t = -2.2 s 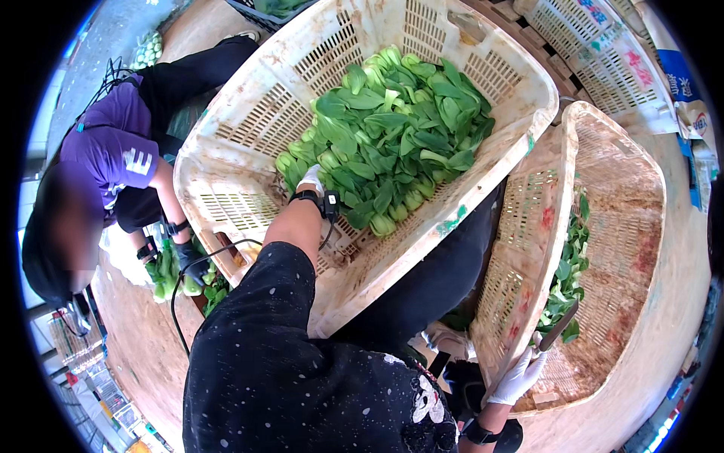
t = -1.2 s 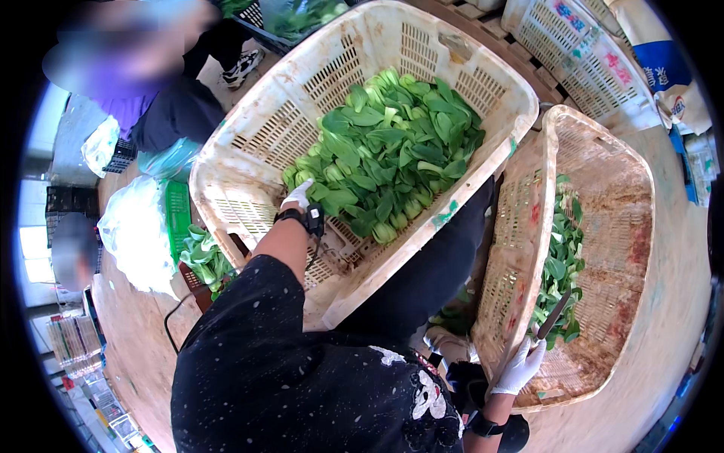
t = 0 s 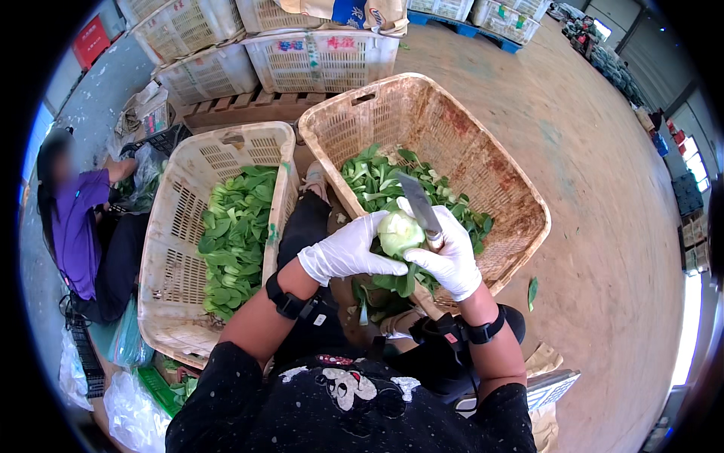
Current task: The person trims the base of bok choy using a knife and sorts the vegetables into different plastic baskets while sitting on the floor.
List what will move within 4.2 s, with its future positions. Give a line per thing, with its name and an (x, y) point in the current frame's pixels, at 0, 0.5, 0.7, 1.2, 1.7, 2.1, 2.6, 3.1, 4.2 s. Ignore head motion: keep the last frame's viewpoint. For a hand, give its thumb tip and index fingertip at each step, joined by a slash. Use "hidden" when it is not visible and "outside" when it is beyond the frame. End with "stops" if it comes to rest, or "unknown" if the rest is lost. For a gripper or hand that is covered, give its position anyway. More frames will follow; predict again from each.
knife with wooden handle: (422, 212) (402, 239) (428, 209) (466, 201) (462, 202) (405, 236) (432, 208) (454, 225) (447, 213)
bok choy: (398, 243) (394, 237) (407, 242) (418, 254) (427, 241) (405, 228) (404, 244) (407, 249) (387, 253)
left hand: (403, 272)/(413, 232) (415, 252)/(415, 224) (426, 258)/(421, 231) (428, 230)/(427, 208) (435, 253)/(436, 205) (423, 246)/(421, 208) (416, 259)/(415, 215) (408, 254)/(408, 227) (403, 263)/(402, 227)
right hand: (401, 259)/(408, 210) (433, 246)/(428, 220) (447, 232)/(449, 230) (445, 232)/(439, 209) (442, 240)/(445, 203) (437, 242)/(430, 217) (427, 243)/(418, 220) (427, 272)/(424, 244) (448, 233)/(452, 215)

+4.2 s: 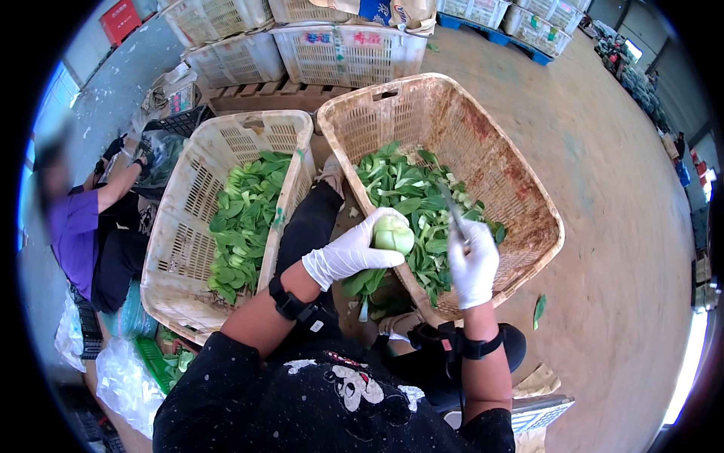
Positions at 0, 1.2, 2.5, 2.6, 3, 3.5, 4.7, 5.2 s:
knife with wooden handle: (454, 213) (435, 211) (436, 230) (438, 231) (445, 223) (399, 211) (473, 201) (450, 193)
bok choy: (385, 247) (380, 270) hidden hidden hidden hidden hidden hidden
bok choy: hidden hidden (234, 288) (235, 282) (198, 215) (400, 197) (446, 283) (407, 266)
left hand: (400, 260)/(404, 222) (396, 281)/(403, 249) (212, 283)/(226, 293) (218, 279)/(226, 288) (196, 206)/(188, 194) (406, 219)/(392, 176) (436, 228)/(438, 228) (414, 247)/(419, 220)
right hand: (452, 234)/(458, 216) (415, 232)/(417, 212) (434, 255)/(441, 248) (433, 255)/(440, 250) (438, 242)/(441, 236) (424, 233)/(423, 208) (468, 242)/(438, 230) (430, 228)/(431, 224)

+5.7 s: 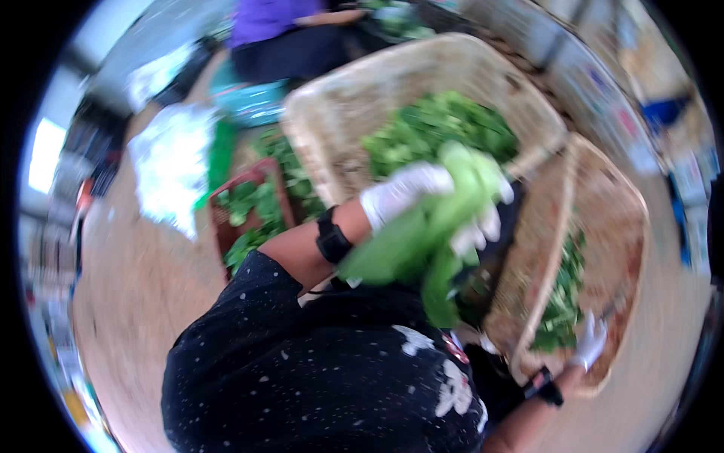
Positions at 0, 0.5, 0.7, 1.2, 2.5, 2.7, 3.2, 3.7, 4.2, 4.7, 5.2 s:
knife with wooden handle: (606, 310) (574, 287) (571, 294) (566, 301) (603, 308) (623, 311) (636, 324) (614, 295) (588, 267) (568, 290) (563, 303)
bok choy: hidden hidden hidden (390, 166) (584, 288) (591, 303) (592, 321) (593, 263) (242, 211) hidden hidden
left hand: (450, 180)/(502, 196) (277, 90)/(284, 79) (416, 92)/(416, 98) (396, 161)/(395, 170) (579, 305)/(592, 282) (610, 296)/(612, 299) (596, 243)/(603, 219) (584, 275)/(602, 253) (242, 196)/(236, 197) (307, 141)/(293, 143) (406, 162)/(390, 171)
right hand: (589, 314)/(588, 314) (557, 306)/(562, 306) (552, 308)/(557, 309) (546, 313)/(547, 311) (589, 326)/(589, 327) (607, 311)/(611, 302) (623, 330)/(616, 307) (581, 315)/(581, 318) (563, 284)/(561, 279) (551, 304)/(556, 304) (545, 315)/(550, 313)

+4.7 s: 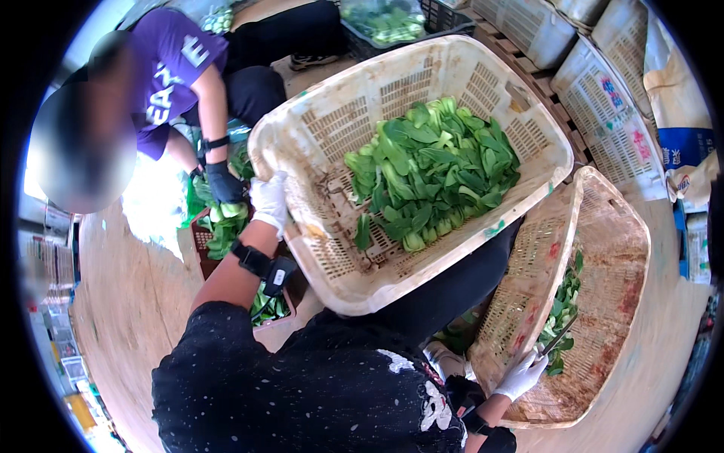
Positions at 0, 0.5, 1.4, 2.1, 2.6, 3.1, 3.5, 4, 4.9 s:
knife with wooden handle: (557, 339) (549, 352) (572, 349) (589, 375) (586, 352) (561, 321) (507, 314) (596, 355) (546, 338)
bok choy: hidden (379, 189) (561, 324) (561, 376) (505, 323) (340, 302) (441, 326) (232, 264) hidden
left hand: (285, 170)/(272, 168) (399, 179)/(383, 185) (550, 345)/(577, 309) (541, 393)/(577, 372) (528, 289)/(550, 269) (331, 287)/(366, 239) (440, 349)/(472, 319) (212, 233)/(218, 233) (408, 245)/(424, 236)
right hand: (537, 352)/(542, 350) (528, 363)/(534, 359) (560, 377)/(582, 367) (562, 393)/(584, 369) (560, 367)/(565, 357) (512, 339)/(520, 311) (462, 358)/(468, 350) (581, 351)/(580, 337) (528, 350)/(531, 346)

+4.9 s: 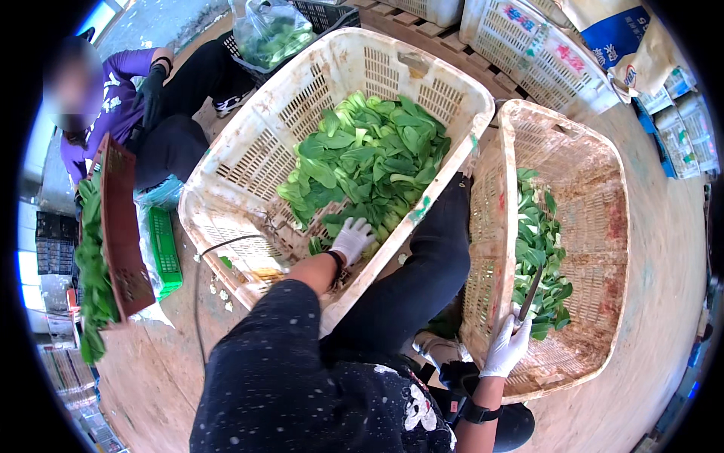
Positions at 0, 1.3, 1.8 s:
knife with wooden handle: (528, 297) (584, 349) (603, 348)
brown-stained plastic basket: (543, 251) (543, 253) (533, 239)
bok choy: (355, 232) (519, 325) (454, 236)
left hand: (360, 249)/(373, 234) (542, 326)/(548, 274) (442, 181)/(459, 185)
right hand: (511, 316)/(515, 310) (579, 343)/(581, 349) (580, 354)/(584, 355)

